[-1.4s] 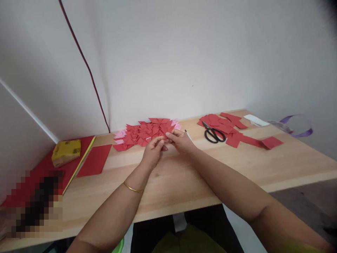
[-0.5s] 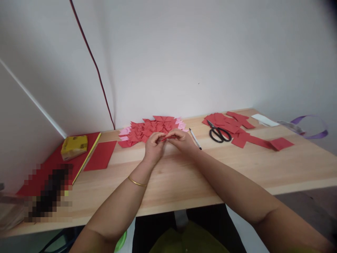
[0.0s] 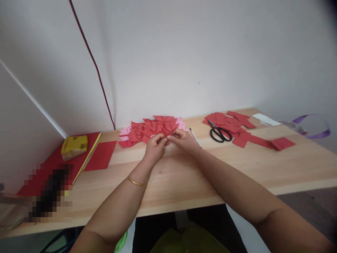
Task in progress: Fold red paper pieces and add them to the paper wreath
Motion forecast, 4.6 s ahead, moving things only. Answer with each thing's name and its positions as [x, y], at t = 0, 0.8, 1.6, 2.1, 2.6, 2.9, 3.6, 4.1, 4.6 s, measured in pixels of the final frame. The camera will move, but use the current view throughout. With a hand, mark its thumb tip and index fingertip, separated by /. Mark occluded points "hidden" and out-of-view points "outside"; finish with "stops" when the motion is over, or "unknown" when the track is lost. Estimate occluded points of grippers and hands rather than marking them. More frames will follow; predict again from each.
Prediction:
right hand: [167, 138]/[169, 138] [166, 141]/[169, 144] [166, 141]/[169, 147] [166, 139]/[170, 139] [169, 136]/[171, 142] [168, 136]/[169, 140] [167, 139]/[167, 134] [168, 138]/[171, 142] [185, 119]/[179, 124]

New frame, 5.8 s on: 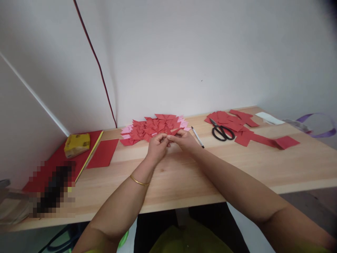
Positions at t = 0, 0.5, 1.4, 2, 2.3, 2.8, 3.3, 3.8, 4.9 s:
small folded red paper piece: [171, 134] [173, 133] [169, 134] [168, 136] [167, 135] [165, 135] [164, 137] [163, 142] [168, 133]
left hand: [171, 137]/[171, 141] [173, 138]/[172, 143] [170, 136]/[169, 140] [170, 135]/[169, 139] [169, 134]/[165, 139] [169, 135]/[166, 138] [170, 136]/[165, 138] [166, 134]/[163, 135] [170, 137]/[165, 139]
right hand: [169, 137]/[170, 136] [170, 134]/[172, 139] [169, 134]/[174, 139] [170, 134]/[175, 137] [169, 137]/[172, 138] [167, 140]/[170, 146] [166, 142]/[170, 147] [166, 147]/[170, 151] [169, 137]/[170, 137]

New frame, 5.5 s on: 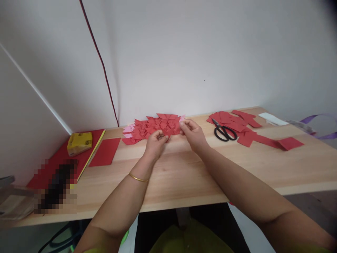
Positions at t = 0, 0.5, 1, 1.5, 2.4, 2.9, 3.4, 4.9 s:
left hand: [169, 137]/[166, 139] [172, 135]/[166, 138] [172, 136]/[167, 137] [172, 136]/[168, 136] [169, 136]/[169, 137] [169, 134]/[167, 137] [170, 135]/[170, 137] [173, 139]/[173, 142]
right hand: [180, 125]/[180, 127] [173, 133]/[174, 136] [171, 137]/[173, 134] [173, 134]/[174, 136] [173, 138]/[171, 138] [173, 138]/[170, 140] [173, 134]/[174, 138] [174, 140]/[175, 141]

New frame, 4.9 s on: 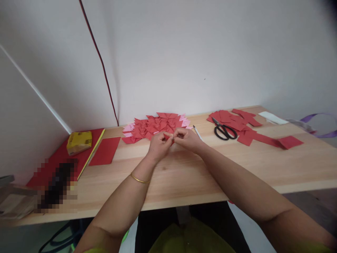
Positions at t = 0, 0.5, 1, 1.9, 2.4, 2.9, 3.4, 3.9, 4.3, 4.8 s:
left hand: [173, 138]/[173, 141] [172, 136]/[170, 138] [172, 135]/[170, 136] [168, 133]/[164, 135] [169, 135]/[166, 135] [169, 136]/[167, 136] [170, 138]/[169, 141] [170, 136]/[171, 139] [169, 134]/[170, 135] [171, 135]/[171, 135]
right hand: [174, 139]/[176, 140] [173, 138]/[174, 139] [173, 135]/[174, 137] [174, 143]/[170, 135] [174, 141]/[172, 135] [173, 137]/[170, 136] [173, 135]/[173, 136] [173, 134]/[173, 134] [172, 135]/[173, 132] [173, 134]/[175, 134]

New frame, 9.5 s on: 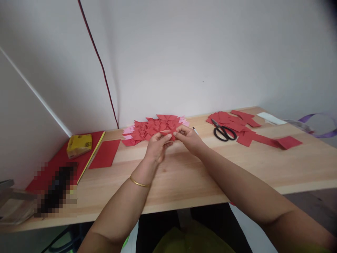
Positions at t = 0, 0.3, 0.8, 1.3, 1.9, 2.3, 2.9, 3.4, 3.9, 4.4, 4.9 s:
left hand: [171, 134]/[168, 133] [171, 136]/[169, 135] [170, 137]/[169, 137] [168, 134]/[167, 136] [170, 135]/[170, 138] [172, 138]/[170, 142] [170, 136]/[169, 140] [173, 138]/[167, 140] [174, 139]/[170, 141] [175, 140]/[170, 143] [173, 138]/[168, 142]
right hand: [174, 133]/[177, 135] [172, 137]/[174, 135] [172, 139]/[173, 137] [174, 138]/[171, 134] [173, 137]/[174, 141] [174, 140]/[174, 143] [172, 139]/[172, 142] [175, 135]/[176, 137] [173, 137]/[173, 133] [173, 138]/[174, 137] [173, 138]/[174, 137]

